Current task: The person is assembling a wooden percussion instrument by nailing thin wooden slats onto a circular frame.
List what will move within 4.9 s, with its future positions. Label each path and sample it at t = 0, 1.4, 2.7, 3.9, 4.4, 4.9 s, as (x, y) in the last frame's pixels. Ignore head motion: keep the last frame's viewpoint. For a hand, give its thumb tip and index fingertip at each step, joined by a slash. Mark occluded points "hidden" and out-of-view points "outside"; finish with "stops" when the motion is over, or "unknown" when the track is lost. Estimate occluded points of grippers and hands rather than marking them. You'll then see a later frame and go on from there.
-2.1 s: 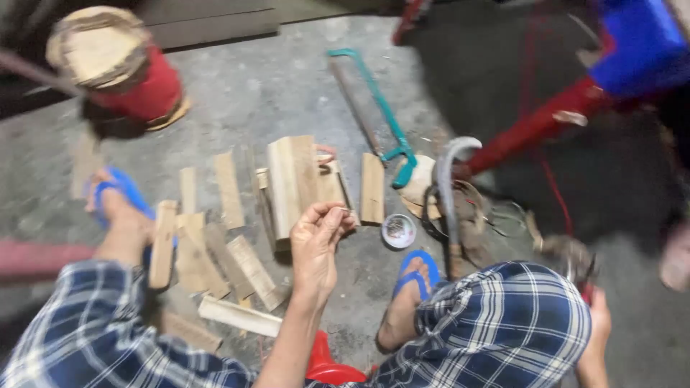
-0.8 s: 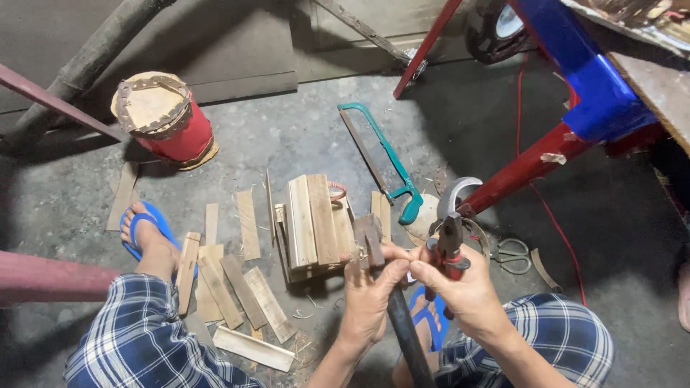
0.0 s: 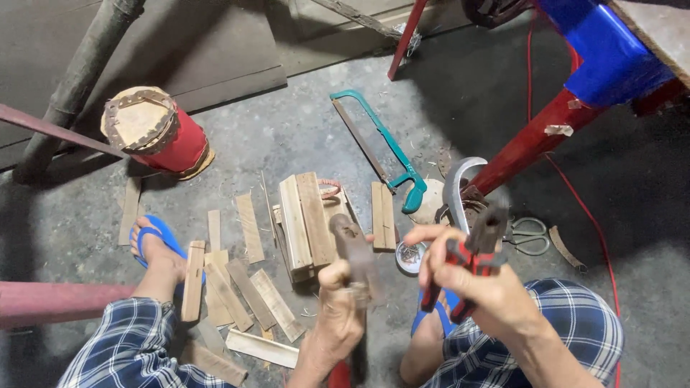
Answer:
claw hammer: (356, 296) (325, 296) (318, 304) (310, 298) stops
red-handled pliers: (474, 257) (377, 238) (377, 253) (390, 273) (379, 276) (373, 267)
left hand: (372, 284)/(357, 271) (315, 276)/(324, 251) (320, 282)/(328, 263) (310, 272)/(314, 264) (316, 270)/(315, 269) (319, 270)/(319, 271)
right hand: (435, 276)/(436, 277) (343, 253)/(347, 250) (340, 264)/(346, 260) (383, 284)/(360, 286) (379, 292)/(371, 291) (373, 284)/(366, 263)

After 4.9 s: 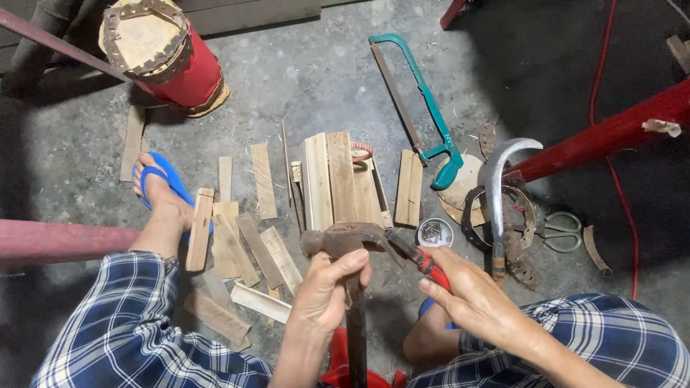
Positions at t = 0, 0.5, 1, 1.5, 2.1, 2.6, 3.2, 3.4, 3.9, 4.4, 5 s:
claw hammer: (354, 289) (353, 289) (350, 287) (350, 287) (349, 286) (349, 288) (352, 286) (335, 285) (263, 277) (280, 272) (277, 264)
red-handled pliers: (423, 262) (422, 262) (420, 258) (421, 253) (420, 251) (416, 258) (417, 257) (430, 253) (428, 244) (411, 253) (412, 255)
small nail: hidden hidden hidden hidden hidden hidden hidden hidden (403, 208) (393, 217) (379, 232)
left hand: (365, 259)/(363, 260) (364, 256)/(364, 257) (360, 253)/(353, 251) (360, 253)/(359, 251) (360, 252)/(358, 245) (359, 255)/(359, 249) (359, 253)/(357, 246) (338, 240)/(334, 233) (254, 227)/(251, 224) (264, 233)/(262, 233) (378, 245)/(376, 239)
right hand: (423, 282)/(413, 255) (415, 279)/(428, 275) (429, 272)/(431, 266) (431, 266)/(435, 260) (436, 265)/(440, 257) (414, 275)/(420, 258) (412, 273)/(424, 273) (429, 274)/(435, 267) (422, 264)/(421, 266) (398, 274)/(408, 289) (413, 282)/(411, 266)

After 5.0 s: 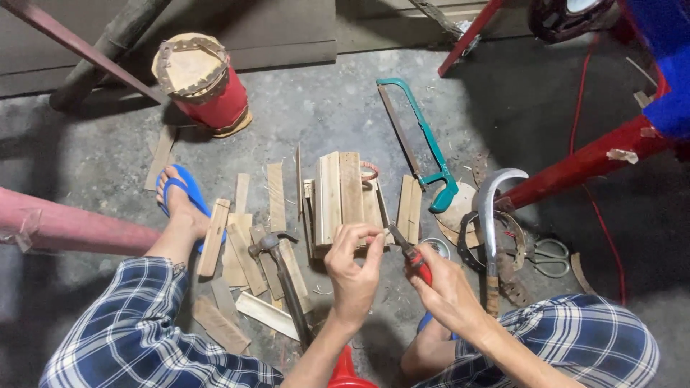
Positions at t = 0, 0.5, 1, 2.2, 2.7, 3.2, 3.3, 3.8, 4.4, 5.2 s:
red-handled pliers: (412, 255) (419, 261) (532, 229) (602, 256) (518, 194) (401, 222) (399, 221) (397, 226) (385, 227) (388, 226)
small nail: (384, 231) (394, 228) (402, 233) hidden hidden hidden hidden hidden hidden hidden
left hand: (384, 239)/(383, 233) (387, 234)/(390, 233) (397, 241)/(400, 241) (347, 241)/(346, 230) (341, 257)/(340, 256) (325, 248)/(321, 246) (324, 249)/(321, 248) (324, 248)/(322, 246) (326, 247)/(323, 245) (312, 243)/(316, 236)
right hand: (413, 280)/(411, 265) (414, 279)/(401, 267) (509, 248)/(487, 228) (584, 270)/(601, 264) (493, 206)/(496, 193) (382, 222)/(393, 224) (379, 221)/(389, 224) (379, 224)/(387, 226) (371, 231)/(382, 227) (379, 234)/(385, 230)

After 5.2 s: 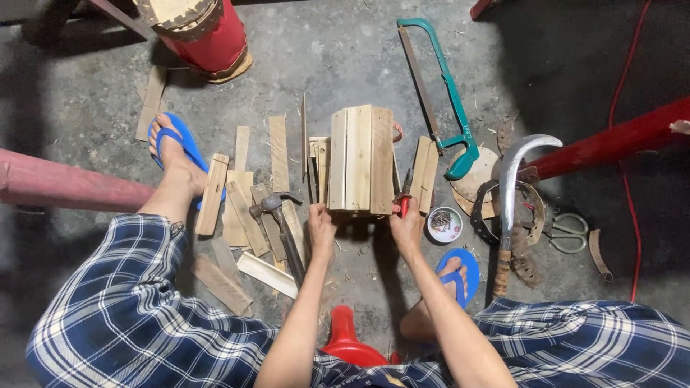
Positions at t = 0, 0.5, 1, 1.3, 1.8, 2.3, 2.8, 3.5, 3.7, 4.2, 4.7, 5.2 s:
red-handled pliers: (404, 198) (404, 198) (407, 197) (406, 196) (405, 195) (404, 197) (402, 199) (402, 200) (403, 202) (410, 213) (415, 243) (407, 268)
left hand: (322, 212)/(326, 206) (311, 197)/(312, 199) (324, 202)/(325, 200) (329, 208)/(333, 203) (327, 208)/(331, 202) (322, 211)/(324, 207) (364, 224)/(363, 226) (371, 223)/(369, 223) (372, 219)/(370, 219) (370, 223)/(367, 222) (370, 216)/(368, 217) (371, 215)/(367, 237)
right hand: (394, 207)/(400, 203) (393, 206)/(398, 203) (394, 208)/(399, 202) (395, 210)/(399, 203) (396, 205)/(398, 201) (394, 206)/(398, 200) (391, 206)/(396, 200) (391, 207)/(395, 203) (391, 210)/(396, 204) (402, 219)/(401, 213) (408, 250)/(414, 241) (412, 267)/(405, 271)

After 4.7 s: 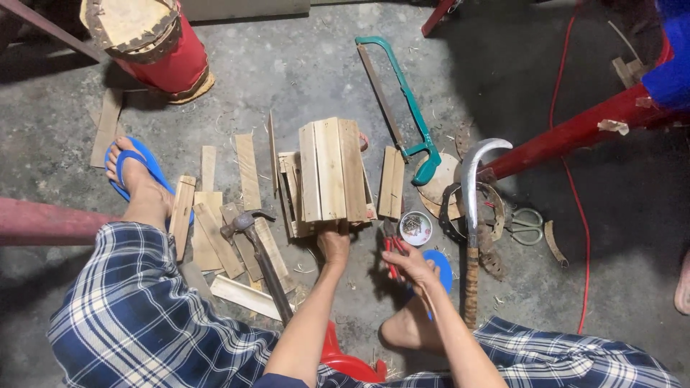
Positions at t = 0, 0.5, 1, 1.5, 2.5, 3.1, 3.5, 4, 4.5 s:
red-handled pliers: (390, 246) (384, 271) (381, 268) (381, 264) (367, 235) (366, 236) (367, 234) (365, 234) (363, 238)
left hand: (345, 224)/(343, 225) (346, 223)/(344, 244) (347, 236)/(345, 244) (344, 237)/(346, 245) (347, 231)/(345, 231) stops
right hand: (384, 254)/(389, 244) (389, 269)/(383, 274) (396, 278)/(397, 277) (388, 283)/(393, 268) (364, 250)/(374, 233) (365, 246)/(372, 231) (364, 252)/(374, 227) (362, 250)/(373, 226) (361, 253)/(367, 234)

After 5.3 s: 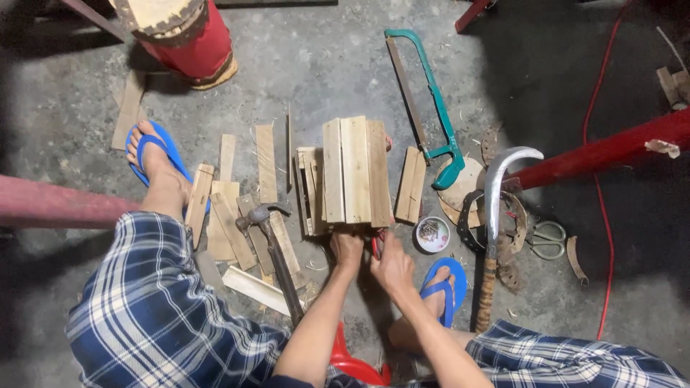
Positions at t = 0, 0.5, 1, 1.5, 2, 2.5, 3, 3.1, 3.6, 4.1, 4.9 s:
left hand: (355, 235)/(356, 229) (360, 230)/(359, 228) (357, 231)/(357, 227) (354, 230)/(355, 228) (358, 231)/(361, 231) (355, 238)/(353, 246) (353, 241)/(352, 248) (353, 241)/(351, 249) (351, 237)/(351, 238) (331, 221)/(320, 201) (330, 224)/(323, 203)

